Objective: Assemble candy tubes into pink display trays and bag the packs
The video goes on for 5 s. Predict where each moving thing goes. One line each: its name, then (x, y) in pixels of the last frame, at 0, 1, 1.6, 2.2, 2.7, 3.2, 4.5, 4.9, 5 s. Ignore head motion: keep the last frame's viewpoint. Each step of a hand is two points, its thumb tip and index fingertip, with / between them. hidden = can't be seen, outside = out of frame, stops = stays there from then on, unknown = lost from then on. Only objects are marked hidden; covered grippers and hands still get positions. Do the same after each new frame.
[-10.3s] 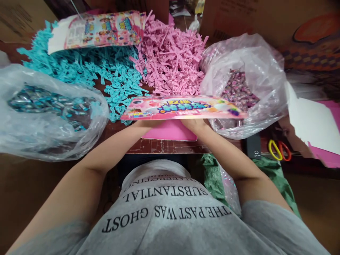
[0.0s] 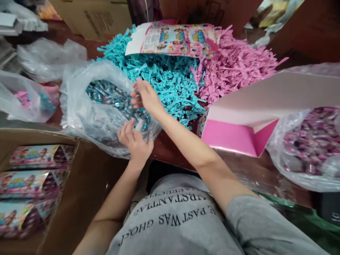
teal plastic holder: hidden (173, 145) (166, 144) (163, 151) (158, 151) (144, 150) (174, 138) (219, 133) (235, 121)
clear candy tube with blue cap: (136, 92) (186, 147) (187, 143) (176, 139) (164, 145) (150, 146) (180, 133) (230, 133) (247, 120)
clear candy tube with blue cap: hidden hidden hidden hidden hidden hidden (186, 139) (230, 136) (247, 124)
left hand: (148, 134)/(139, 127) (166, 150)/(173, 138) (164, 142)/(164, 133) (164, 150)/(166, 144) (160, 151)/(163, 152) (144, 152)/(149, 147) (178, 142)/(177, 140) (216, 143)/(210, 126) (220, 148)/(222, 135)
right hand: (128, 88)/(124, 92) (186, 149)/(183, 144) (194, 144)/(187, 140) (178, 141)/(173, 135) (166, 146)/(161, 145) (150, 147)/(155, 146) (189, 141)/(188, 140) (222, 137)/(218, 128) (226, 126)/(222, 120)

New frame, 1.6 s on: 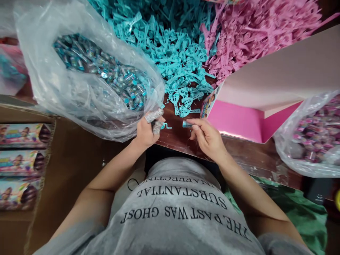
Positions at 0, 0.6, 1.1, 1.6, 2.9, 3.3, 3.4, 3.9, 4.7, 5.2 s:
pink display tray: (254, 105) (254, 105) (254, 105) (254, 105) (254, 105) (254, 105) (254, 105) (260, 90) (255, 104) (255, 104)
teal plastic holder: (162, 125) (159, 133) (153, 133) (137, 132) (172, 119) (230, 113) (252, 98) (221, 94) (224, 95) (224, 95)
clear candy tube with blue cap: (188, 124) (175, 120) (160, 127) (143, 127) (180, 112) (244, 113) (268, 97) (226, 89) (231, 92) (231, 92)
clear candy tube with blue cap: hidden hidden hidden hidden (188, 119) (244, 116) (267, 101) (230, 93) hidden hidden
teal plastic holder: hidden hidden hidden hidden hidden hidden hidden hidden (179, 102) (165, 117)
left hand: (160, 123)/(160, 112) (160, 132)/(163, 125) (155, 133)/(158, 134) (137, 134)/(142, 128) (178, 123)/(176, 120) (222, 125)/(218, 103) (225, 131)/(231, 116) (220, 136)/(231, 132) (181, 112)/(184, 107) (163, 115)/(163, 112)
right hand: (196, 126)/(188, 121) (177, 122)/(172, 114) (162, 127)/(156, 126) (142, 128)/(150, 128) (191, 122)/(189, 121) (233, 118)/(228, 106) (239, 105)/(235, 96) (222, 98)/(223, 90) (189, 103)/(187, 86) (146, 86)/(140, 83)

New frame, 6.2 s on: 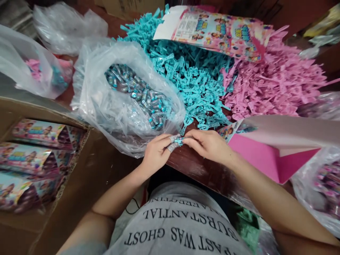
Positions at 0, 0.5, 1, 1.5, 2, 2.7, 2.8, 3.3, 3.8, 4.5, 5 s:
pink display tray: (271, 144) (271, 144) (271, 144) (271, 144) (271, 144) (292, 132) (292, 132) (276, 142) stops
teal plastic holder: (176, 141) (158, 141) (162, 141) (184, 149) (226, 163) (242, 136) (239, 133) (237, 131) (239, 133) (242, 135) (242, 135)
clear candy tube with blue cap: (182, 141) (165, 134) (165, 132) (195, 144) (242, 174) (252, 135) (243, 131) (241, 130) hidden hidden hidden
clear candy tube with blue cap: hidden hidden (174, 142) (199, 156) (243, 163) (255, 140) (247, 136) hidden hidden hidden hidden
teal plastic holder: hidden hidden hidden hidden hidden hidden hidden (208, 127) (198, 134) (196, 139) (191, 148)
clear candy tube with blue cap: hidden hidden hidden hidden hidden hidden hidden hidden hidden (204, 129) (198, 148)
left hand: (174, 143)/(180, 141) (155, 143)/(160, 142) (169, 147)/(166, 143) (191, 157)/(186, 154) (232, 173)/(219, 174) (257, 124)/(245, 122) (257, 123)/(246, 122) (204, 130)/(210, 123) (194, 144)/(200, 139) (191, 144)/(196, 141) (185, 148)/(196, 147)
right hand: (183, 140)/(184, 143) (164, 124)/(167, 129) (176, 141)/(172, 135) (203, 156)/(199, 158) (244, 181)/(237, 156) (247, 139)/(251, 134) (244, 137)/(247, 132) (243, 136)/(241, 134) (198, 135)/(189, 129) (202, 133)/(197, 124) (200, 153)/(194, 147)

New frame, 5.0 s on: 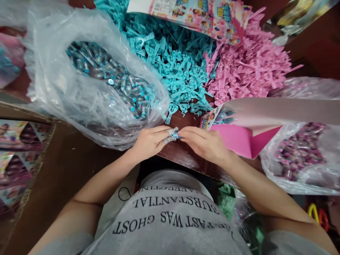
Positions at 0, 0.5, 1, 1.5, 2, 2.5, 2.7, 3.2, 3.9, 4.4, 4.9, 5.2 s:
teal plastic holder: (174, 135) (152, 138) (137, 133) (167, 138) (186, 142) (233, 129) (224, 128) (218, 125) hidden hidden hidden hidden
clear candy tube with blue cap: (181, 135) (159, 136) (143, 124) (171, 127) (196, 137) (243, 129) (232, 126) (221, 123) hidden hidden hidden hidden
clear candy tube with blue cap: hidden hidden (146, 112) (180, 137) (200, 147) (245, 133) (235, 130) hidden hidden hidden hidden hidden
teal plastic holder: hidden hidden hidden hidden (172, 110) (172, 110) (172, 110) (171, 103) (145, 142) (142, 137) (145, 131) (132, 129)
clear candy tube with blue cap: hidden hidden hidden hidden hidden hidden hidden hidden (141, 110) (144, 130) (151, 127) (137, 120)
left hand: (168, 135)/(179, 134) (146, 141)/(154, 133) (144, 135)/(141, 133) (173, 143)/(169, 140) (191, 149)/(189, 142) (215, 145)/(209, 117) (213, 144)/(205, 119) (175, 111)/(174, 103) (147, 142)/(149, 142) (140, 138)/(143, 141) (138, 135)/(145, 131) (129, 133)/(135, 132)
right hand: (183, 138)/(177, 134) (159, 132)/(165, 136) (147, 118)/(144, 115) (177, 142)/(175, 136) (205, 149)/(201, 149) (239, 133)/(232, 129) (226, 130)/(225, 130) (221, 125)/(220, 127) (148, 111)/(142, 110) (148, 133)/(140, 129) (148, 133)/(149, 126) (141, 106)/(143, 109)

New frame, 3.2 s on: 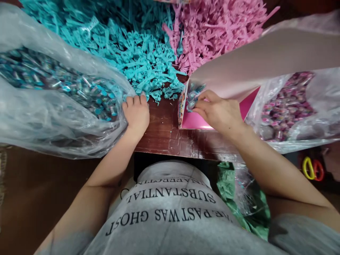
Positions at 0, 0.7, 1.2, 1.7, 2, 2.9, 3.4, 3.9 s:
teal plastic holder: (139, 96) (118, 144) (115, 140) (114, 133) (99, 135) (127, 140) (160, 140) (178, 140)
clear candy tube with blue cap: hidden (107, 111) (112, 133) (115, 127) (101, 124) (132, 129) (169, 134) (189, 132)
clear candy tube with blue cap: hidden hidden hidden hidden (104, 107) (139, 139) (171, 141) (192, 143)
left hand: (145, 103)/(144, 95) (117, 144)/(122, 143) (110, 142)/(116, 144) (107, 139)/(114, 134) (95, 140)/(103, 137) (133, 144)/(135, 136) (162, 145)/(165, 135) (185, 146)/(184, 132)
right hand: (192, 105)/(194, 107) (113, 112)/(110, 112) (115, 134)/(109, 133) (111, 135)/(116, 127) (102, 108)/(110, 110) (136, 140)/(140, 137) (169, 140)/(171, 131) (190, 145)/(187, 128)

